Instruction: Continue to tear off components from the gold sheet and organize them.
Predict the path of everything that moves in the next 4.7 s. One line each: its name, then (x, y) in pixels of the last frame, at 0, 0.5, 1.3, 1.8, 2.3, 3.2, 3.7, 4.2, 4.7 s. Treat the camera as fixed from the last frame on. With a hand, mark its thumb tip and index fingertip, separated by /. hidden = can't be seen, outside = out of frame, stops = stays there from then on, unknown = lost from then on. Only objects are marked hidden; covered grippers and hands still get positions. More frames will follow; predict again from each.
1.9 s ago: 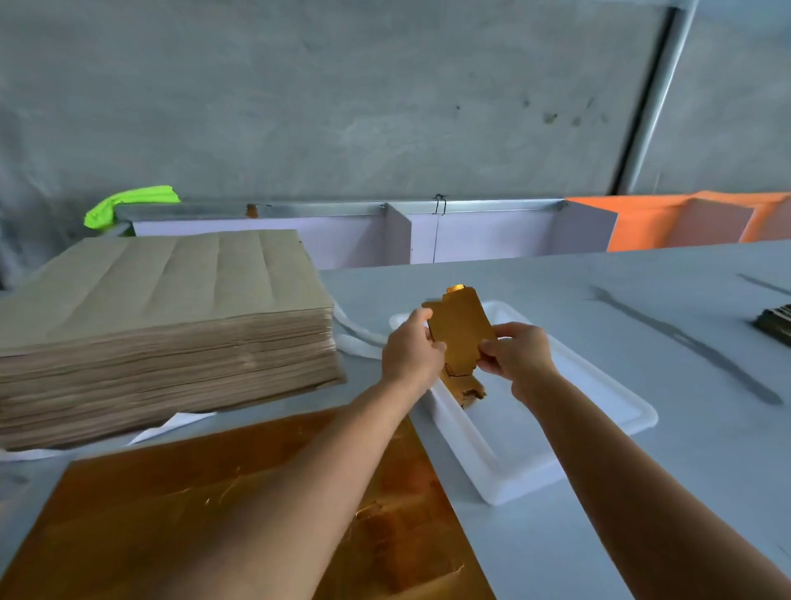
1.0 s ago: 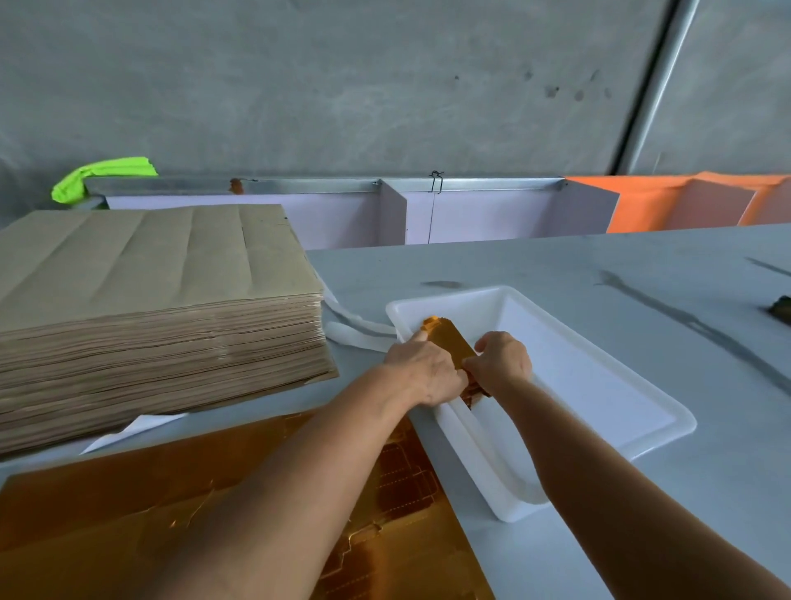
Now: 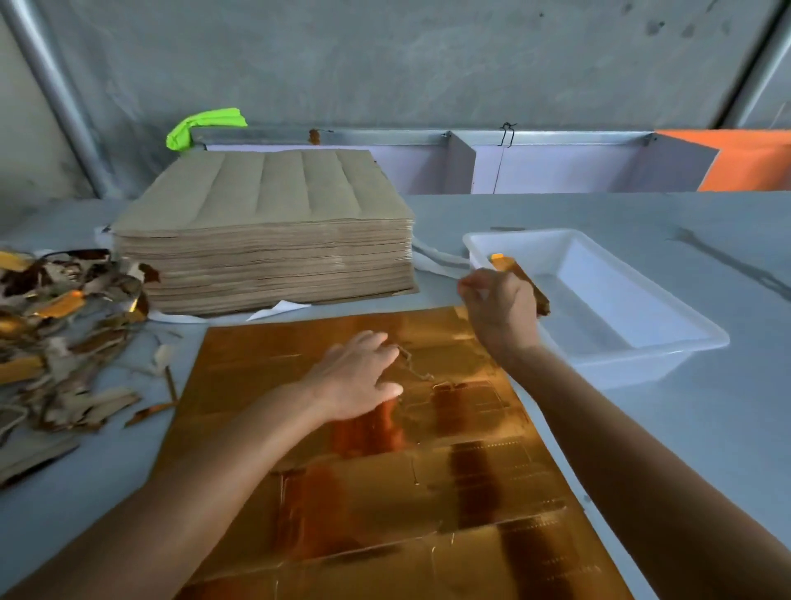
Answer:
large gold die-cut sheet: (365, 458) (365, 458) (365, 458) (365, 458) (365, 458) (365, 458) (365, 458) (351, 445) (355, 445)
left hand: (403, 384)/(401, 341) (386, 448)/(366, 388) (360, 460)/(358, 411) (394, 429)/(376, 382) (377, 375)/(377, 375) (130, 343)/(117, 342) (332, 328)/(318, 308) (357, 348)/(347, 331) (398, 325)/(391, 275)
right hand: (470, 283)/(462, 289) (459, 379)/(490, 366) (395, 386)/(408, 365) (429, 382)/(423, 368) (432, 370)/(442, 363) (476, 354)/(496, 370) (495, 355)/(503, 358) (493, 355)/(485, 353) (453, 316)/(447, 326)

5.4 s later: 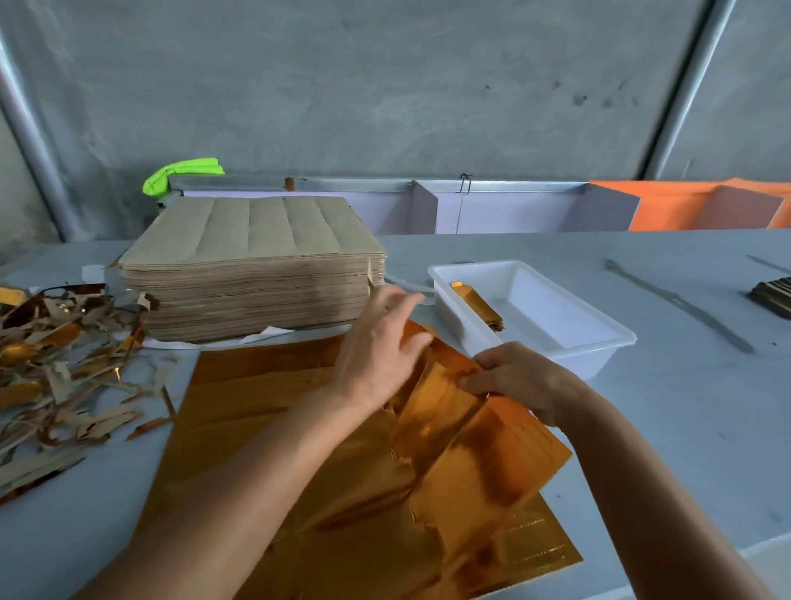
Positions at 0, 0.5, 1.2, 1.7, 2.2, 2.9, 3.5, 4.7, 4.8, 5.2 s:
large gold die-cut sheet: (346, 458) (335, 463) (315, 460) (317, 460) (313, 452) (327, 464) (326, 466) (319, 462) stops
loose bunch of gold die-cut pieces: hidden hidden hidden hidden (494, 426) (471, 421) (462, 423) (446, 349) (418, 336) (409, 339)
left hand: (432, 335)/(422, 286) (467, 385)/(456, 374) (443, 357)/(440, 355) (429, 374)/(434, 378) (387, 375)/(373, 357) (413, 383)/(409, 392) (428, 396)/(424, 404) (377, 332)/(380, 334) (383, 335)/(387, 343) (377, 331)/(376, 338)
right hand: (456, 381)/(454, 388) (473, 412)/(463, 402) (462, 381)/(428, 384) (449, 408)/(444, 396) (528, 390)/(516, 398) (508, 386)/(495, 353) (465, 378)/(465, 391) (457, 343)/(443, 329) (400, 338)/(409, 330) (416, 342)/(412, 338)

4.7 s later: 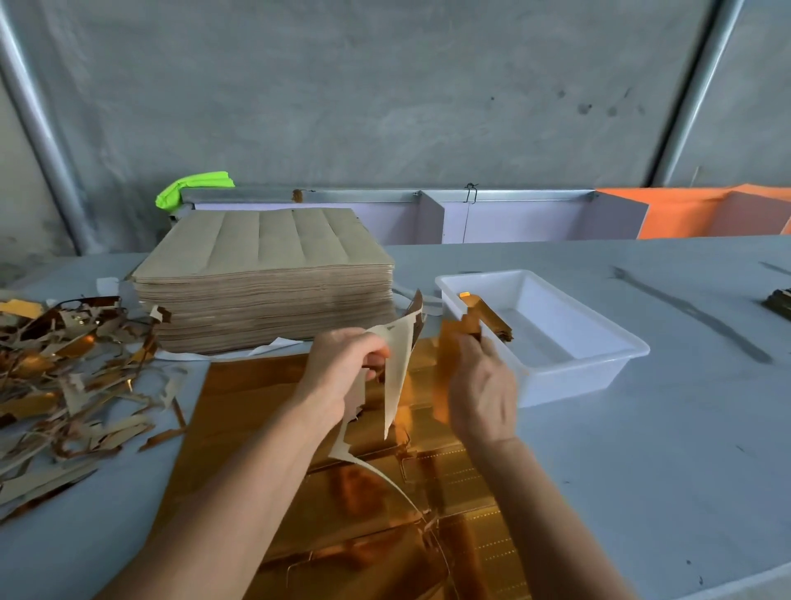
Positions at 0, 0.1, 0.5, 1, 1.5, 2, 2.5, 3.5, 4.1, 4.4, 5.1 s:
large gold die-cut sheet: (328, 476) (326, 477) (328, 476) (333, 483) (319, 485) (317, 487) (309, 484) (315, 494) (319, 488) (320, 488) (321, 475)
loose bunch of gold die-cut pieces: (455, 361) (426, 348) (417, 352) (403, 362) (498, 364) (475, 373) (490, 339) (533, 335) (396, 350) (389, 361) (513, 339)
left hand: (385, 345)/(388, 346) (391, 347)/(396, 355) (386, 344)/(384, 350) (371, 350)/(368, 351) (296, 351)/(309, 350) (363, 376)/(354, 370) (421, 437)/(386, 396) (375, 382)/(360, 366) (386, 344)/(384, 366) (386, 331)/(384, 347) (310, 342)/(305, 340)
right hand: (466, 355)/(452, 341) (408, 350)/(417, 342) (425, 354)/(420, 350) (401, 372)/(394, 378) (536, 368)/(540, 345) (502, 365)/(513, 343) (519, 325)/(525, 312) (572, 339)/(581, 285) (386, 377)/(387, 353) (405, 378)/(386, 309) (543, 342)/(546, 324)

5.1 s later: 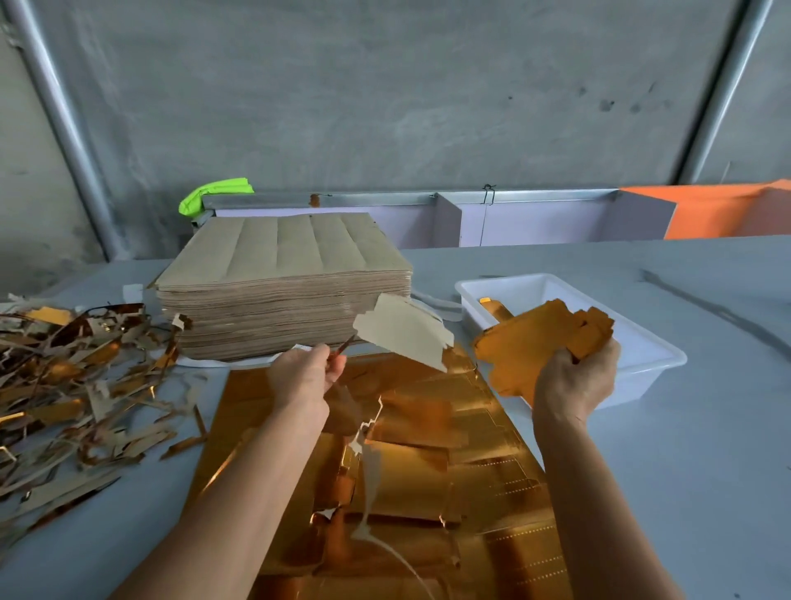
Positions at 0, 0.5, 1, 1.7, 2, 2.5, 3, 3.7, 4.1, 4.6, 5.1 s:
loose bunch of gold die-cut pieces: (539, 349) (503, 349) (545, 352) (424, 365) (435, 368) (567, 370) (554, 367) (534, 378) (494, 386) (458, 409) (395, 354)
left hand: (329, 351)/(323, 349) (366, 426)/(353, 415) (352, 370)/(351, 370) (403, 351)/(406, 345) (418, 392)/(419, 375) (290, 360)/(301, 358) (326, 392)/(336, 362) (412, 370)/(416, 372) (303, 352)/(324, 357) (346, 363)/(333, 354) (347, 344)/(339, 350)
right hand: (572, 353)/(575, 333) (526, 341)/(535, 320) (561, 344)/(580, 323) (418, 373)/(414, 344) (450, 360)/(442, 352) (579, 361)/(592, 354) (569, 351)/(576, 347) (549, 366)/(545, 364) (521, 374)/(536, 319) (475, 398)/(454, 397) (380, 356)/(392, 341)

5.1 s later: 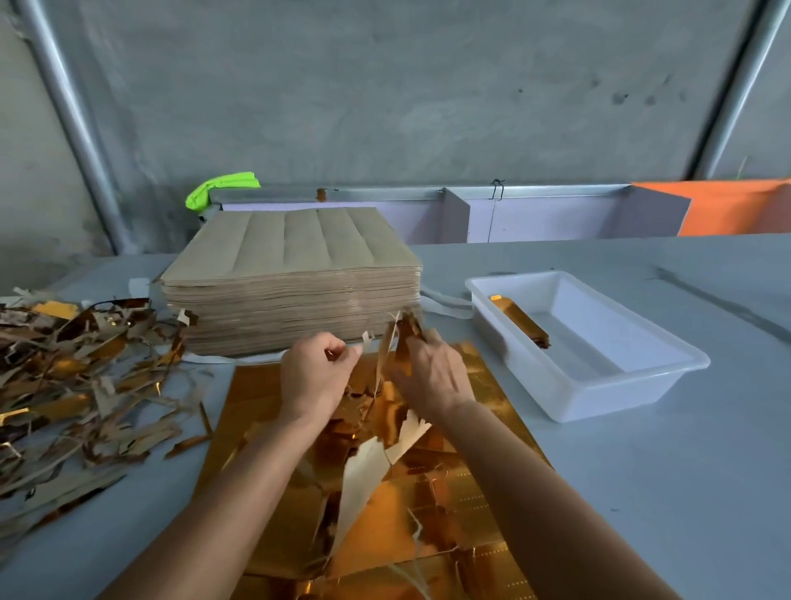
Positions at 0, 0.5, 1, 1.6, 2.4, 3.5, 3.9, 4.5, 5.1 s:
large gold die-cut sheet: (346, 489) (344, 483) (351, 479) (353, 482) (363, 482) (367, 486) (364, 484) (365, 476) (360, 471)
loose bunch of gold die-cut pieces: (405, 353) (406, 332) (403, 339) (448, 343) (418, 328) (501, 368) (502, 369) (424, 367) (484, 353)
left hand: (356, 342)/(349, 348) (359, 326)/(342, 331) (369, 322)/(369, 341) (288, 306)/(298, 302) (367, 316)/(366, 329) (392, 415)/(420, 396) (393, 383)/(391, 383) (387, 358)/(374, 369) (368, 366)/(368, 376)
right hand: (391, 354)/(403, 339) (419, 326)/(414, 335) (403, 328)/(402, 332) (463, 323)/(465, 322) (417, 313)/(442, 299) (509, 375)/(513, 356) (500, 376)/(507, 371) (441, 347)/(415, 358) (480, 345)/(485, 350)

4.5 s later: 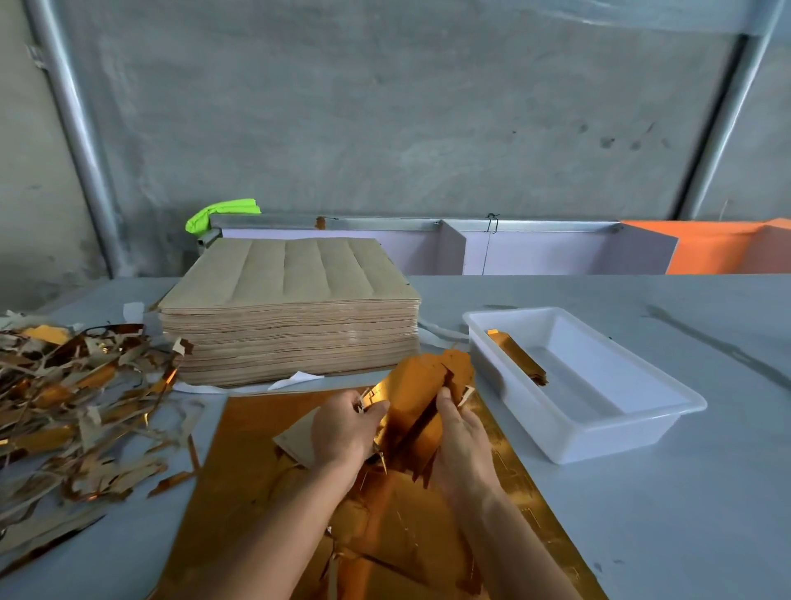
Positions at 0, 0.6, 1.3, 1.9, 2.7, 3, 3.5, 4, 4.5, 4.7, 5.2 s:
large gold die-cut sheet: (358, 520) (354, 515) (356, 520) (351, 524) (352, 545) (347, 558) (351, 554) (330, 562) (322, 565) (326, 564) (294, 554)
loose bunch of gold die-cut pieces: (423, 406) (482, 391) (511, 425) (470, 416) (461, 393) (513, 412) (504, 447) (450, 437) (443, 447) (451, 450) (434, 452)
left hand: (384, 394)/(370, 405) (365, 401)/(365, 412) (396, 491)/(393, 451) (371, 415)/(370, 421) (367, 439)/(370, 442) (395, 491)/(391, 446) (377, 475)/(395, 475) (360, 435)/(371, 436) (409, 551)/(401, 502) (407, 515)/(406, 494) (383, 453)/(382, 461)
right hand: (439, 385)/(414, 396) (478, 382)/(483, 388) (511, 414)/(517, 416) (465, 412)/(460, 411) (465, 381)/(467, 380) (510, 404)/(512, 400) (506, 432)/(506, 433) (442, 455)/(440, 462) (435, 468)/(437, 468) (441, 467)/(439, 464) (418, 467)/(407, 473)

